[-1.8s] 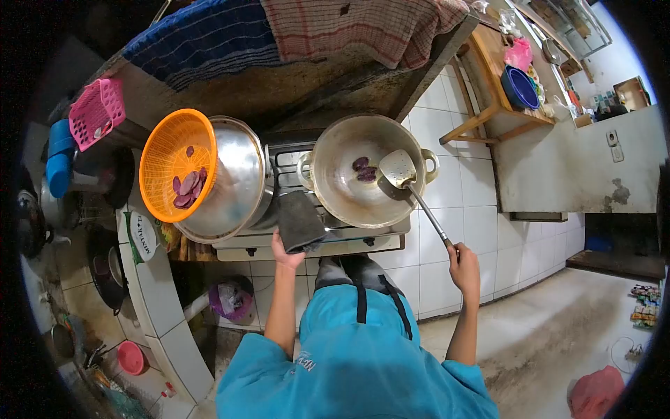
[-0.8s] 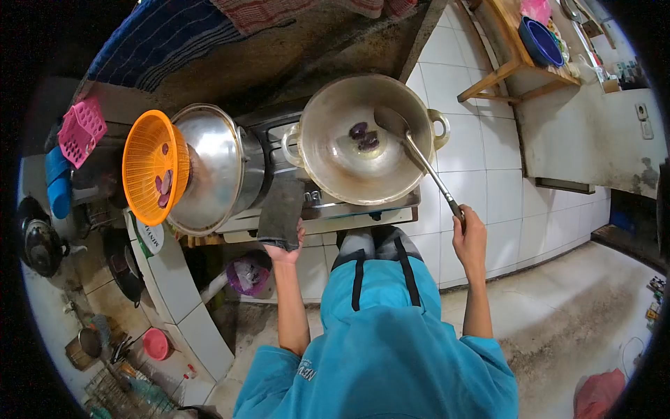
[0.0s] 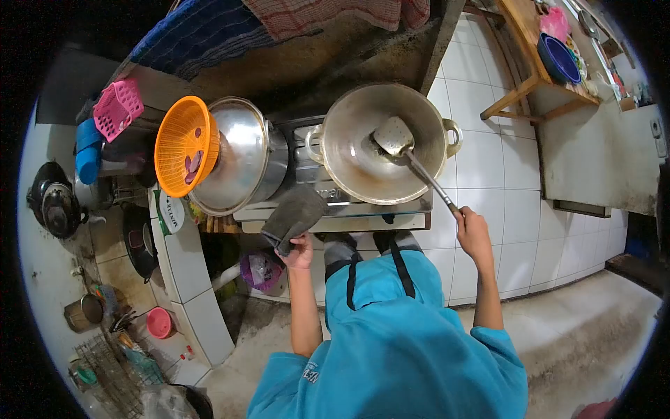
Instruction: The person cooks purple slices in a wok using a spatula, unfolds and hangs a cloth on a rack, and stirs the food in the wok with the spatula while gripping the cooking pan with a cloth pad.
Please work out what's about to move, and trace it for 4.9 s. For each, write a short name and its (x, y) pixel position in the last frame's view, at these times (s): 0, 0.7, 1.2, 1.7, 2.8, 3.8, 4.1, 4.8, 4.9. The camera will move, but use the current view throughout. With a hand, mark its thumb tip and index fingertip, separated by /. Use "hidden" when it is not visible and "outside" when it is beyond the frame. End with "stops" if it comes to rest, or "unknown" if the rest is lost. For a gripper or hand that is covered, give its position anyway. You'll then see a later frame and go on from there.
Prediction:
metal spatula with wooden handle: (417, 164) (418, 175) (426, 180) (425, 187) (417, 194) (408, 178) (407, 181) (407, 186) (402, 177)
dark gray cloth pad: (294, 217) (295, 198) (297, 163) (317, 147) (322, 147) stops
left hand: (273, 236)/(285, 223) (274, 203)/(291, 187) (286, 159)/(303, 146) (318, 135)/(304, 134) (319, 131)/(304, 126) stops
right hand: (458, 213)/(461, 220) (444, 235)/(445, 241) (451, 244)/(453, 249) (448, 250)/(448, 255) (441, 250)/(450, 250) (457, 210)/(457, 207) (453, 213)/(454, 208) (448, 226)/(448, 220) (446, 224)/(446, 218)

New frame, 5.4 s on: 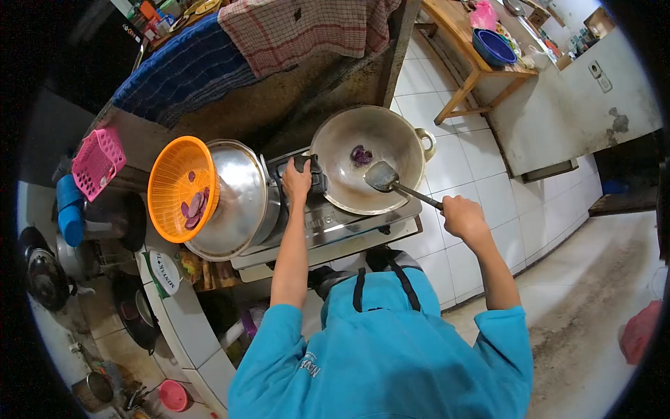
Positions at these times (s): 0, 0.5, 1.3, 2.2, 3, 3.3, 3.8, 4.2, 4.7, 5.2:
metal spatula with wooden handle: (406, 190) (403, 187) (391, 171) (390, 186) (390, 183) (388, 183) (388, 182) (389, 183) (392, 182) (413, 174)
left hand: (310, 160)/(290, 158) (307, 162)/(285, 165) (308, 165)/(292, 171) (309, 159)/(293, 169) (311, 160)/(291, 161) stops
right hand: (449, 216)/(447, 210) (443, 218)/(445, 213) (430, 200)/(435, 199) (430, 230)/(430, 212) (426, 230)/(420, 215) (425, 229)/(418, 212) (424, 229)/(417, 212) (425, 234)/(424, 213) (432, 232)/(429, 210) (461, 219)/(452, 199)

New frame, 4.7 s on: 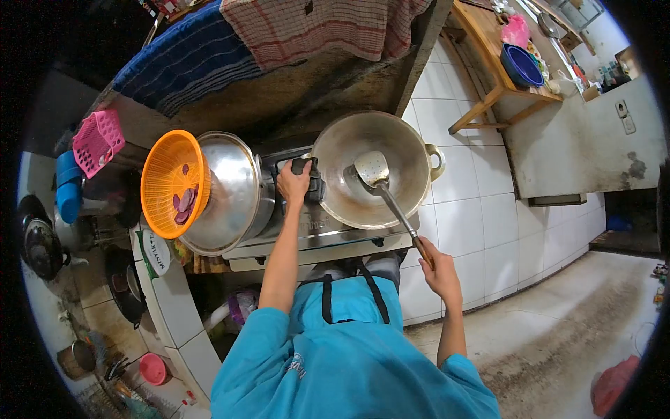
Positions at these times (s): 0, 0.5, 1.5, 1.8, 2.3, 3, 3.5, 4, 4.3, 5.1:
metal spatula with wooden handle: (390, 201) (413, 198) (392, 202) (416, 196) (419, 186) (412, 203) (414, 201) (417, 192) (415, 192) (419, 197)
purple slice: hidden hidden (390, 174) (388, 173) (386, 172) (371, 177) stops
right hand: (423, 260)/(423, 237) (455, 254)/(450, 231) (431, 258)/(426, 238) (459, 259)/(451, 236) (462, 255)/(451, 231) (455, 265)/(445, 242) (447, 261)/(443, 238) (451, 255)/(445, 235) (450, 256)/(443, 233) (449, 263)/(446, 241)

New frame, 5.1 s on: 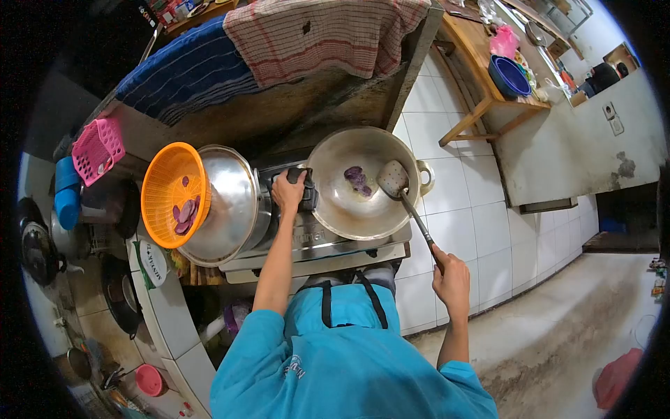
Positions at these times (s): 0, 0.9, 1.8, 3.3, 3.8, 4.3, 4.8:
metal spatula with wooden handle: (410, 207) (413, 213) (404, 216) (396, 216) (389, 219) (376, 217) (375, 217)
right hand: (441, 269)/(437, 248) (439, 274)/(440, 256) (433, 274)/(432, 255) (423, 271)/(423, 253) (416, 279)/(416, 260) (397, 274)/(398, 254) (398, 275)/(397, 257)

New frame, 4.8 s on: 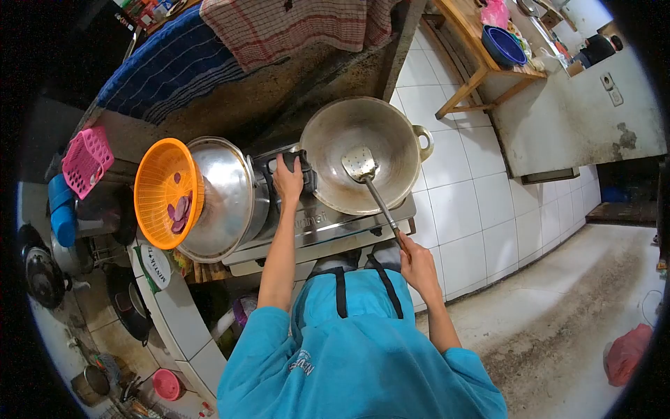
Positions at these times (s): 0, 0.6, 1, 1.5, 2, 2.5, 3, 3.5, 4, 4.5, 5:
metal spatula with wooden handle: (377, 194) (391, 180) (408, 179) (408, 173) (400, 179) (403, 185) (406, 182) (403, 187) (391, 193) (389, 189) (400, 185)
right hand: (405, 253)/(403, 235) (421, 253)/(417, 228) (444, 247)/(438, 222) (441, 245)/(434, 220) (438, 245)/(432, 221) (434, 249)/(430, 225) (433, 250)/(430, 227) (431, 253)/(428, 231) (419, 253)/(417, 231) (420, 257)/(418, 234) (425, 252)/(423, 229)

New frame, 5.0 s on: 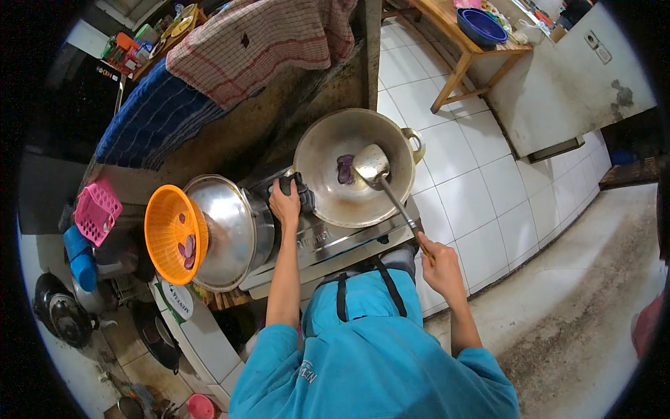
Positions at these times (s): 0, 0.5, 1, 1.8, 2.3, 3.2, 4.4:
purple slice: (345, 178) (345, 178) (351, 175) (360, 171) (352, 186) hidden hidden
right hand: (426, 257)/(421, 235) (429, 261)/(424, 239) (424, 262)/(419, 238) (424, 252)/(420, 229) (429, 266)/(423, 244) (423, 264)/(418, 241) (413, 252)/(411, 231)

